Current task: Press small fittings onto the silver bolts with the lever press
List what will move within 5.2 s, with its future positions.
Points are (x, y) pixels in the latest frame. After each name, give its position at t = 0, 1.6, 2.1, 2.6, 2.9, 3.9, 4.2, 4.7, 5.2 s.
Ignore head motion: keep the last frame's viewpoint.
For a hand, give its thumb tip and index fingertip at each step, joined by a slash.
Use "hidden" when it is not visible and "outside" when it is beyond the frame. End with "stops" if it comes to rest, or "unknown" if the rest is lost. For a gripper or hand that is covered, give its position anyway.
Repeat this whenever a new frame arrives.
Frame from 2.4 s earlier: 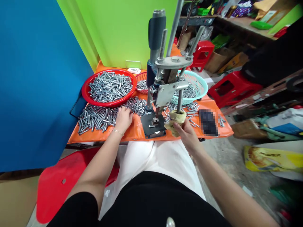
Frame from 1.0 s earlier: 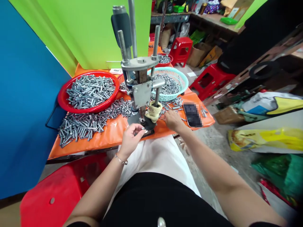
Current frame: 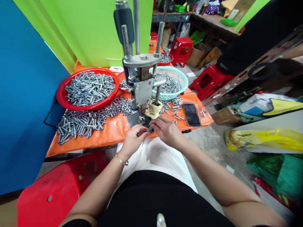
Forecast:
cloth-wrapped press lever: (154, 108) hidden hidden (207, 115) (162, 112) (174, 125) (165, 122) (163, 119) (158, 114)
silver bolt: (151, 129) (142, 118) (144, 115) (143, 116) (142, 119) (136, 125) hidden hidden hidden
left hand: (149, 132)/(149, 132) (142, 120)/(143, 120) (144, 115)/(142, 119) (145, 118)/(143, 117) (141, 124)/(142, 116) (131, 123)/(134, 125) (96, 116)/(96, 117) (114, 112)/(112, 111) (126, 123)/(126, 122)

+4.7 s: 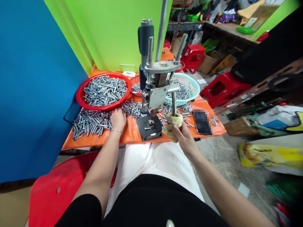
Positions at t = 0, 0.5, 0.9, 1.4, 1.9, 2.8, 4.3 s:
cloth-wrapped press lever: (173, 124) (169, 118) (165, 114) (168, 117) (166, 113) (163, 111) (162, 114)
silver bolt: hidden (135, 124) (149, 132) (151, 122) stops
left hand: (125, 113)/(123, 113) (136, 125)/(136, 124) (153, 134)/(151, 134) (151, 121)/(150, 123) (151, 121)/(150, 123) (152, 121)/(149, 122) (151, 124)/(150, 119)

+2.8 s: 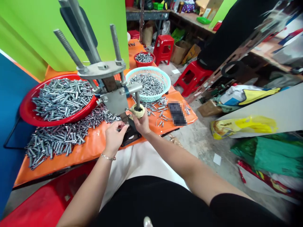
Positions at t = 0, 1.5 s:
right hand: (133, 113)/(137, 109) (146, 122)/(148, 121)

